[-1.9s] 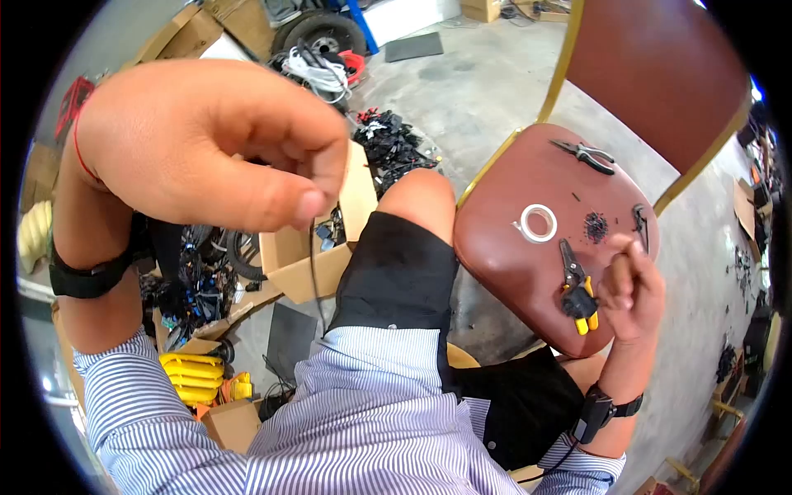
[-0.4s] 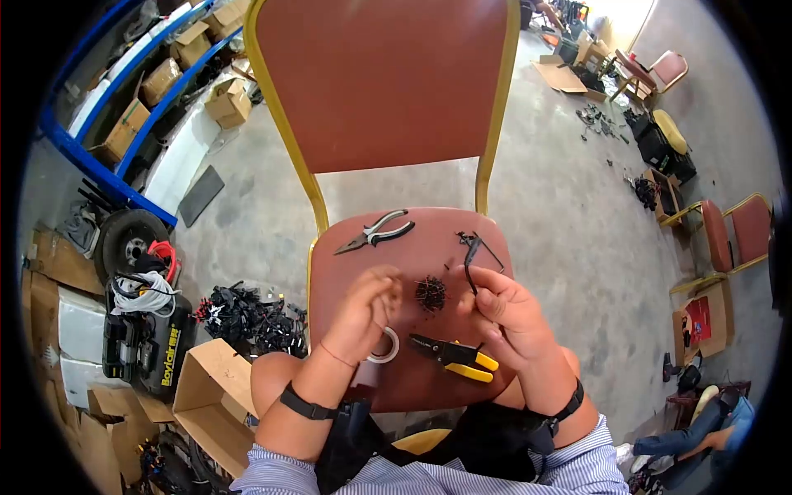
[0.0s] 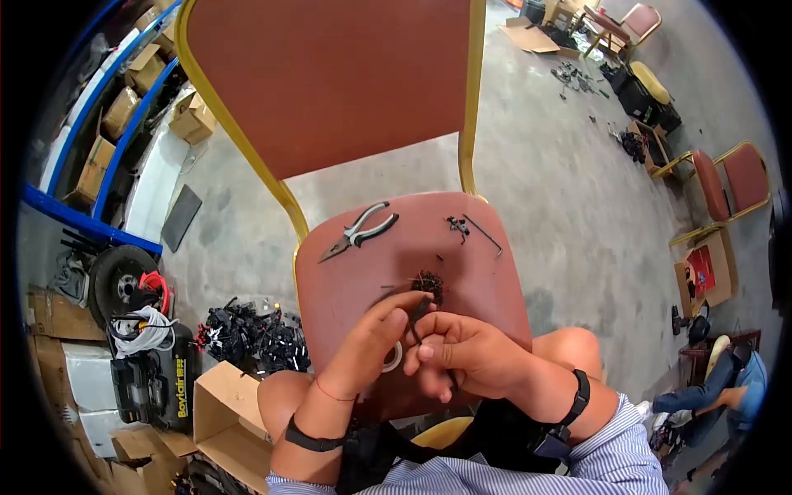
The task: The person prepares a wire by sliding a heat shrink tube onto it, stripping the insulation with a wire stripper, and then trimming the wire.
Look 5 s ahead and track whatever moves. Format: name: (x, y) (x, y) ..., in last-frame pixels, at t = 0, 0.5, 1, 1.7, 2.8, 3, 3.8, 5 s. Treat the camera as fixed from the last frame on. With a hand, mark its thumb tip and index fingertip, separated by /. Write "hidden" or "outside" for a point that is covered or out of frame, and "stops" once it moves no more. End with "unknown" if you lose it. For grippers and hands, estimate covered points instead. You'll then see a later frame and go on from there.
black cable with a small black module: (416, 332) (404, 362) (392, 382) (403, 345) (400, 370) (402, 371) (410, 364) (405, 361)
left hand: (401, 310)/(424, 300) (360, 339)/(384, 329) (360, 336)/(360, 319) (382, 282)/(383, 272) (415, 313)/(411, 304) (412, 310)/(411, 302) (379, 291)/(391, 293) (375, 294)/(386, 303)
right hand: (424, 343)/(411, 339) (402, 384)/(392, 393) (401, 414)/(397, 404) (399, 373)/(393, 363) (424, 338)/(419, 318) (420, 341)/(415, 328) (408, 366)/(402, 366) (401, 361)/(403, 372)

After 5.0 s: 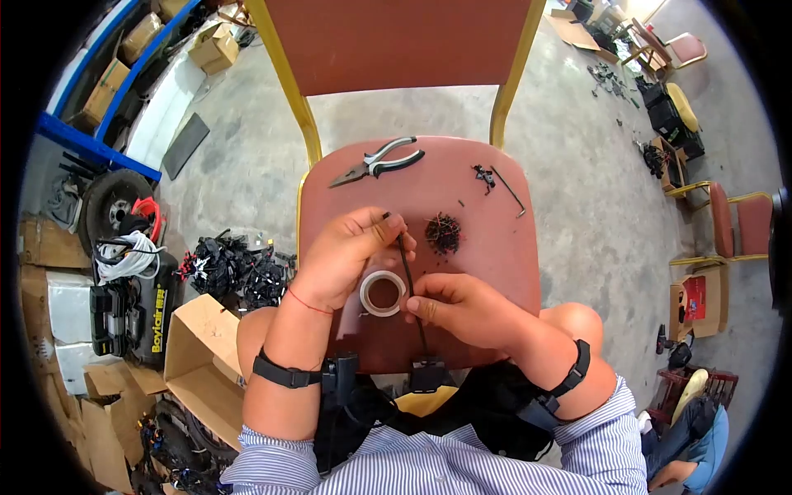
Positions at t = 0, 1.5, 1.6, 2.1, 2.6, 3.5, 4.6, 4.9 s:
black cable with a small black module: (415, 303) (402, 334) (396, 334) (395, 326) (396, 313) (406, 344) (397, 334) (396, 335)
yellow-handled wire stripper: hidden (458, 302) (458, 302) (465, 268) (468, 231) (474, 243) (453, 254) (457, 253)
left hand: (396, 219)/(404, 233) (419, 257)/(420, 264) (420, 250)/(422, 256) (410, 245)/(417, 238) (407, 235)/(414, 219) (440, 265)/(449, 241) (428, 250)/(423, 239) (430, 252)/(427, 240)
right hand: (409, 303)/(408, 317) (482, 339)/(487, 292) (478, 333)/(483, 293) (492, 295)/(500, 274) (496, 283)/(471, 246) (459, 289)/(444, 275) (462, 301)/(441, 277) (480, 283)/(467, 227)

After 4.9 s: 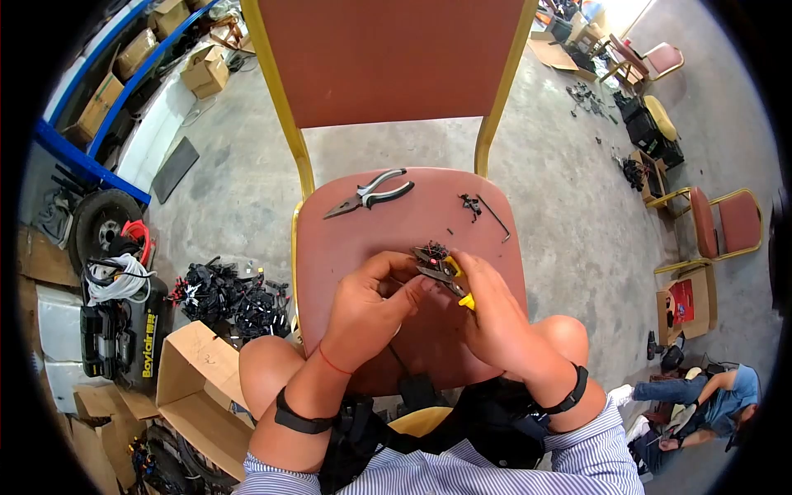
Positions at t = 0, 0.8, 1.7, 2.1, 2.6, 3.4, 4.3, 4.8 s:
black cable with a small black module: (397, 356) (395, 360) (393, 367) (391, 365) (392, 366) (400, 369) (409, 380) (415, 362)
yellow-handled wire stripper: (448, 278) (446, 272) (443, 279) (442, 280) (444, 281) (451, 293) (457, 289) (456, 298)
left hand: (426, 278)/(422, 267) (422, 287)/(421, 265) (417, 292)/(421, 276) (413, 294)/(421, 285) (418, 291)/(425, 285) (429, 299)/(432, 292) (437, 299)/(436, 288) (442, 302)/(446, 308)
right hand: (472, 305)/(458, 253) (466, 303)/(464, 246) (466, 310)/(456, 252) (466, 308)/(455, 252) (464, 309)/(449, 259) (465, 319)/(448, 265) (460, 308)/(456, 263) (453, 329)/(435, 285)

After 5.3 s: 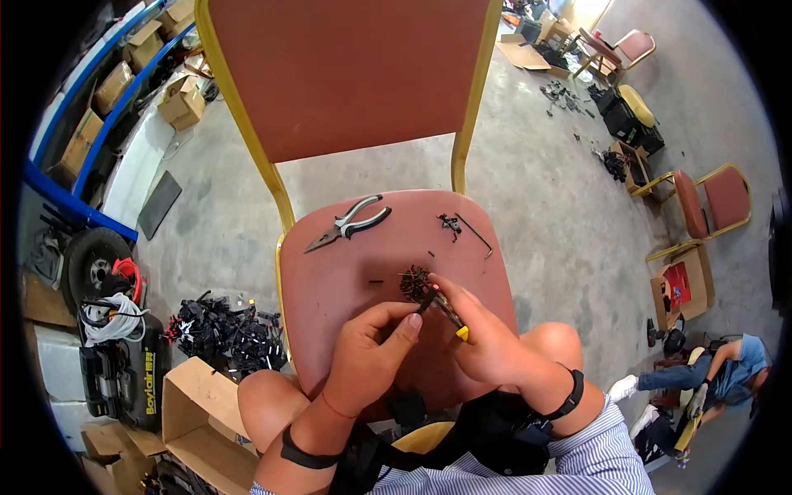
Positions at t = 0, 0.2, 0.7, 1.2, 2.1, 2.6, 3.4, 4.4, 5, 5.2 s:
black cable with a small black module: (396, 389) (400, 392) (403, 396) (399, 343) (403, 346) (398, 349) (416, 380) (423, 391) (422, 395) (420, 397)
yellow-handled wire stripper: (447, 309) (440, 313) (440, 322) (436, 322) (454, 318) (451, 323) (444, 328) (444, 337) stops
left hand: (417, 320)/(419, 313) (418, 323)/(419, 319) (422, 330)/(420, 321) (420, 335)/(419, 314) (424, 333)/(424, 313) (427, 342)/(428, 315) (416, 346)/(423, 327) (413, 353)/(423, 335) (407, 356)/(424, 333) (404, 357)/(419, 336)
right hand: (459, 339)/(433, 277) (455, 335)/(438, 270) (459, 343)/(443, 278) (454, 343)/(442, 277) (468, 333)/(466, 267) (464, 326)/(464, 276) (452, 333)/(459, 275) (440, 346)/(454, 281) (449, 339)/(460, 281) (458, 337)/(462, 283)

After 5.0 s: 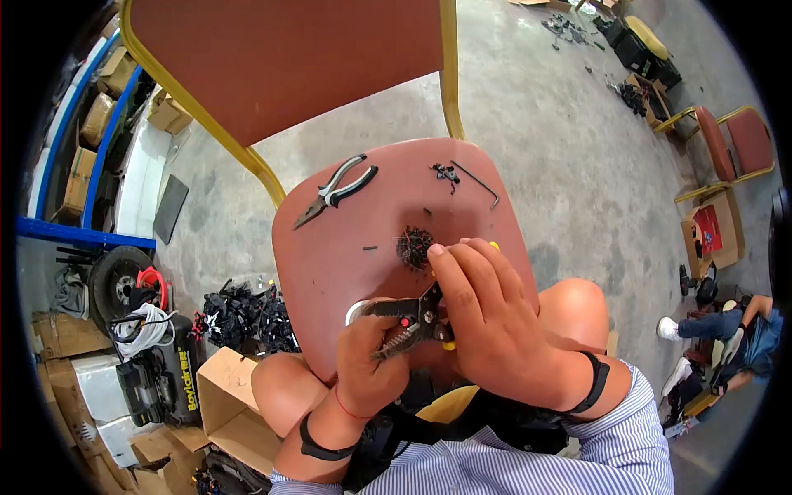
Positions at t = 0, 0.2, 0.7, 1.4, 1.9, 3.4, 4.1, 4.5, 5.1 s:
black cable with a small black module: (415, 381) (416, 381) (414, 377) (411, 373) (402, 369) (407, 371) (413, 380) (409, 371) (399, 364)
yellow-handled wire stripper: (429, 317) (427, 317) (424, 309) (418, 314) (423, 301) (415, 296) (410, 304) stops
left hand: (398, 336)/(412, 310) (397, 337)/(410, 312) (403, 321)/(407, 307) (401, 317)/(407, 299) (399, 306)/(407, 302) (391, 307)/(394, 300) (382, 317)/(387, 311) (406, 300)/(389, 286) (407, 310)/(387, 296)
right hand: (440, 318)/(440, 249) (451, 314)/(442, 252) (433, 323)/(434, 257) (436, 323)/(436, 286) (437, 324)/(428, 298) (431, 306)/(422, 260) (426, 321)/(420, 259) (427, 327)/(418, 281) (422, 331)/(408, 287)

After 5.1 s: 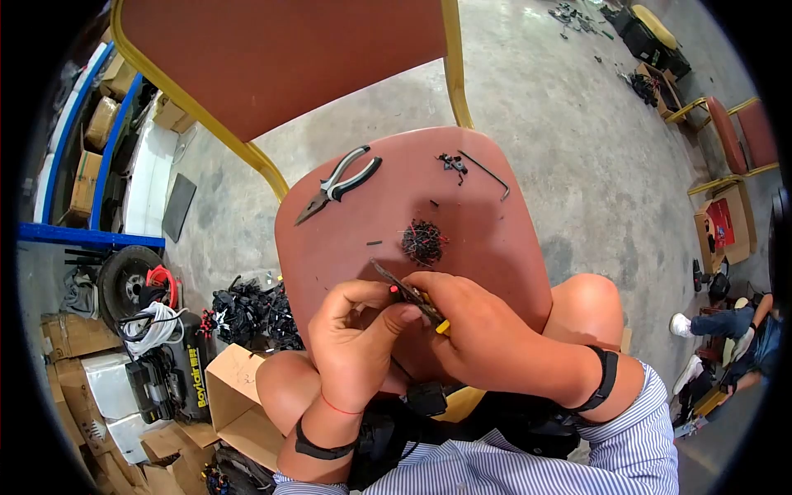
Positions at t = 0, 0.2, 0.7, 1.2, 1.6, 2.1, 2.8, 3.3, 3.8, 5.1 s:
black cable with a small black module: (401, 368) (401, 368) (398, 371) (398, 372) (399, 367) (404, 351) (399, 355) (396, 378) (407, 367) (397, 380)
yellow-handled wire stripper: (418, 302) (420, 303) (418, 305) (418, 307) (416, 305) (415, 303) (420, 283) (431, 301) (429, 300) (423, 300)
left hand: (410, 310)/(389, 295) (412, 311)/(388, 297) (412, 309)/(391, 302) (406, 310)/(386, 303) (401, 305)/(387, 301) (387, 295)/(388, 291) (400, 288)/(396, 284) (409, 297)/(403, 288) (400, 300)/(402, 292) (415, 312)/(395, 309)
right hand: (427, 332)/(412, 285) (436, 330)/(412, 282) (424, 333)/(406, 291) (426, 340)/(415, 306) (425, 332)/(413, 303) (436, 330)/(421, 302) (439, 317)/(426, 280) (440, 326)/(424, 281) (445, 330)/(434, 297) (440, 322)/(427, 286)

